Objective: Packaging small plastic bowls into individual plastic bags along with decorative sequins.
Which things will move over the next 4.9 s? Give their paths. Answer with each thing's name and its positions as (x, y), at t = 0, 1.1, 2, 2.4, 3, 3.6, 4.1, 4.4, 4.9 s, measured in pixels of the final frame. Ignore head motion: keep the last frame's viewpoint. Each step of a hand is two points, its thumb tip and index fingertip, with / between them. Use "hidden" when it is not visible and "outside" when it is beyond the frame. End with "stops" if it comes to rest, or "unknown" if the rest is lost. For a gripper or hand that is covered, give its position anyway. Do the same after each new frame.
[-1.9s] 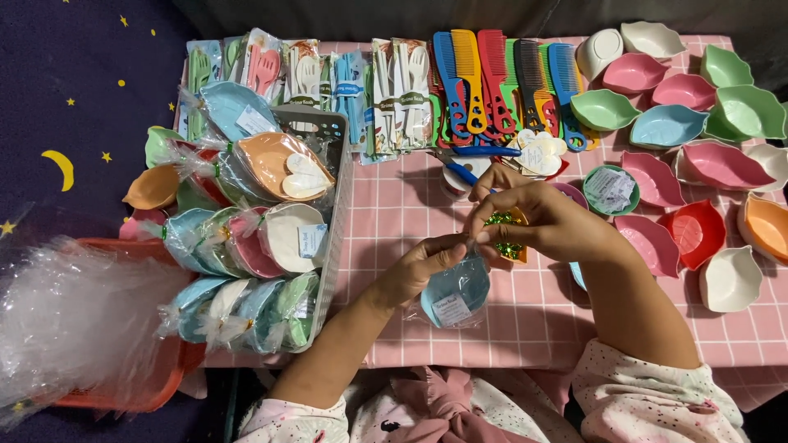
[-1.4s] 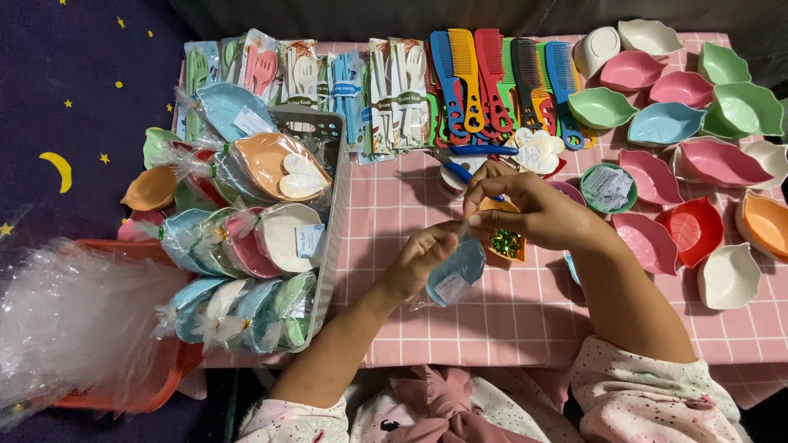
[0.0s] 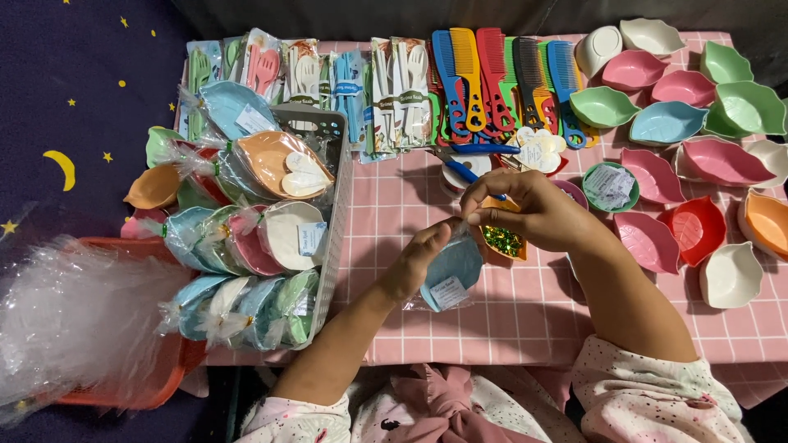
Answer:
light blue leaf bowl in clear bag: (451, 271) (455, 266) (453, 263) (454, 262) (456, 253) (447, 254) (444, 245) (443, 245) (454, 253)
left hand: (462, 241)/(483, 235) (461, 222)/(472, 230) (458, 221)/(471, 230) (460, 220)/(471, 230) (461, 228)/(470, 226) (440, 213)/(454, 216) (434, 215)/(447, 219) (436, 215)/(449, 219) (455, 217)/(464, 220)
right hand: (469, 221)/(463, 220) (522, 232)/(522, 226) (519, 228)/(522, 224) (517, 227)/(519, 224) (478, 232)/(477, 222) (464, 220)/(463, 214) (467, 199)/(456, 217) (459, 216)/(458, 216) (473, 225)/(472, 221)

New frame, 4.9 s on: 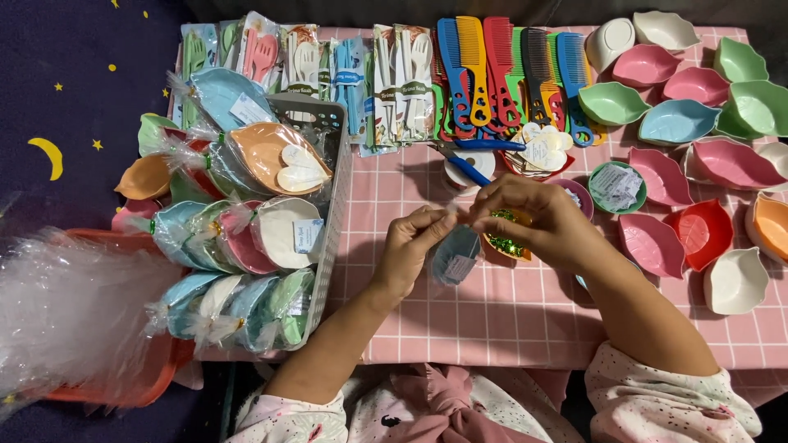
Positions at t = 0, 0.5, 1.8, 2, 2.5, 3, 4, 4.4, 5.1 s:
light blue leaf bowl in clear bag: (456, 255) (466, 260) (471, 258) (470, 259) (459, 244) (452, 236) (437, 233) (435, 233) (454, 244)
left hand: (458, 217)/(467, 221) (468, 226)/(470, 234) (454, 226)/(452, 212) (453, 227)/(441, 212) (453, 216)/(444, 213) (450, 217)/(449, 208) (464, 225)/(460, 220) (460, 223)/(457, 220) (448, 210)/(445, 196)
right hand: (476, 227)/(475, 223) (470, 237)/(470, 232) (461, 224)/(452, 218) (463, 226)/(452, 218) (458, 218)/(453, 213) (455, 213)/(451, 209) (454, 220)/(455, 218) (458, 213)/(460, 214) (456, 221)/(456, 212)

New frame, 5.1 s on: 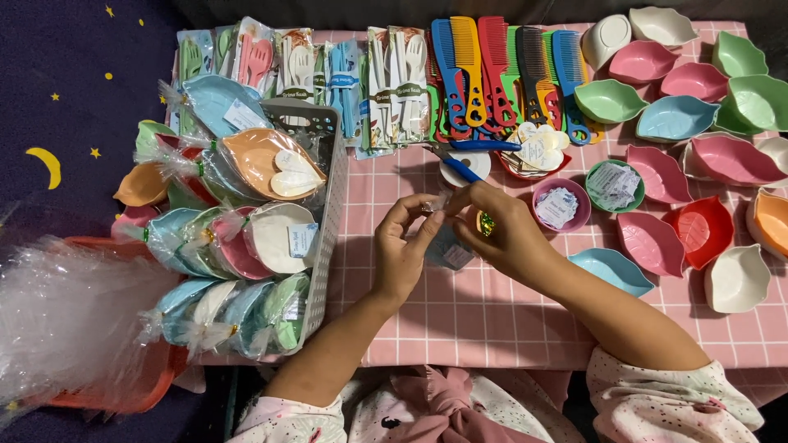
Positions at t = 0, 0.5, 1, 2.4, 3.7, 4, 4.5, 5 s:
light blue leaf bowl in clear bag: (448, 246) (453, 245) (449, 256) (465, 254) (452, 235) (450, 236) (440, 248) (434, 243)
left hand: (442, 213)/(438, 199) (435, 209)/(434, 208) (433, 213)/(434, 211) (443, 215)/(444, 214) (427, 208)/(429, 205) (427, 209)/(427, 207) (426, 205)/(430, 202) (431, 210)/(426, 194)
right hand: (449, 224)/(449, 214) (437, 225)/(450, 219) (435, 229)/(434, 222) (442, 231)/(447, 229) (437, 220)/(440, 217) (436, 219)/(441, 218) (440, 221)/(432, 215) (435, 221)/(442, 218)

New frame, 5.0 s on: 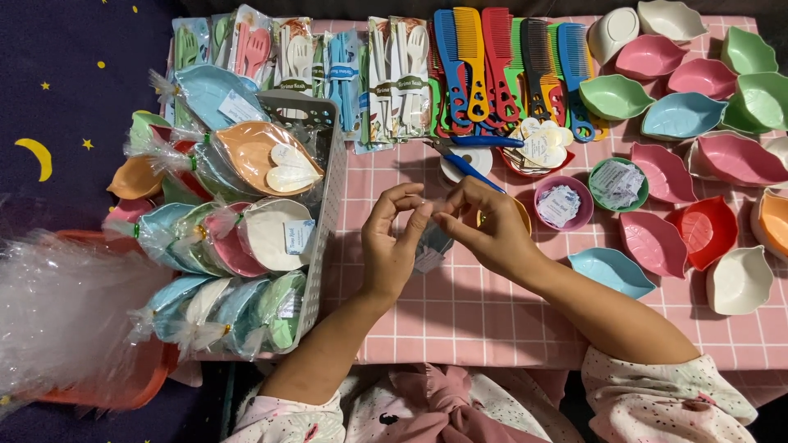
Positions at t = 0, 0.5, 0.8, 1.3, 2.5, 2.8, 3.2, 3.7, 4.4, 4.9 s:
light blue leaf bowl in clear bag: (433, 242) (434, 231) (426, 231) (433, 232) (436, 235) (441, 235) (447, 233) (442, 231) (441, 202) (440, 204)
left hand: (430, 208)/(425, 192) (427, 205)/(433, 205) (439, 214)/(439, 206) (440, 215)/(442, 211) (436, 213)/(443, 213) (453, 222)/(451, 206) (454, 227)/(450, 206) (442, 224)/(440, 209) (433, 212)/(425, 197) (434, 213)/(427, 200)
right hand: (434, 219)/(442, 217) (444, 205)/(441, 202) (443, 204)/(438, 199) (443, 207)/(442, 202) (439, 209)/(438, 205) (446, 202)/(448, 201) (454, 197)/(455, 195) (451, 205)/(455, 185) stops

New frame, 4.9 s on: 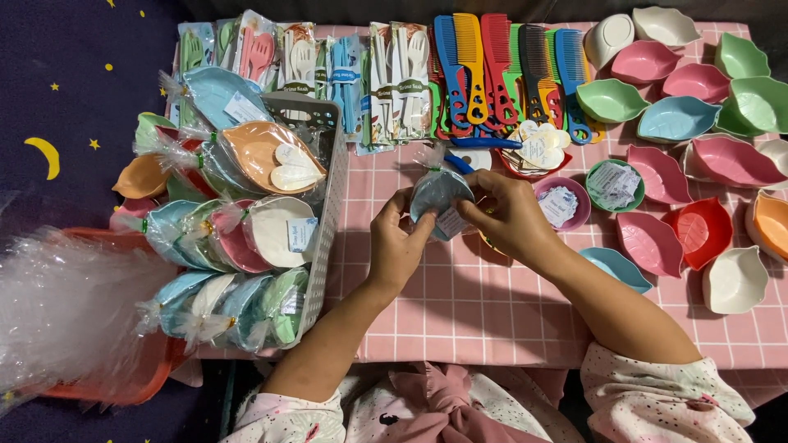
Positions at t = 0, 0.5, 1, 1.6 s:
light blue leaf bowl in clear bag: (441, 203) (443, 196) (465, 175) (465, 174)
green metallic twist tie: (435, 170) (440, 162) (473, 129) (481, 133)
left hand: (435, 212)/(428, 199) (436, 208)/(426, 190) (447, 219)/(442, 218) (444, 222)/(441, 213)
right hand: (458, 204)/(455, 190) (455, 196)/(452, 181) (467, 176)/(466, 182) (478, 177)/(466, 170)

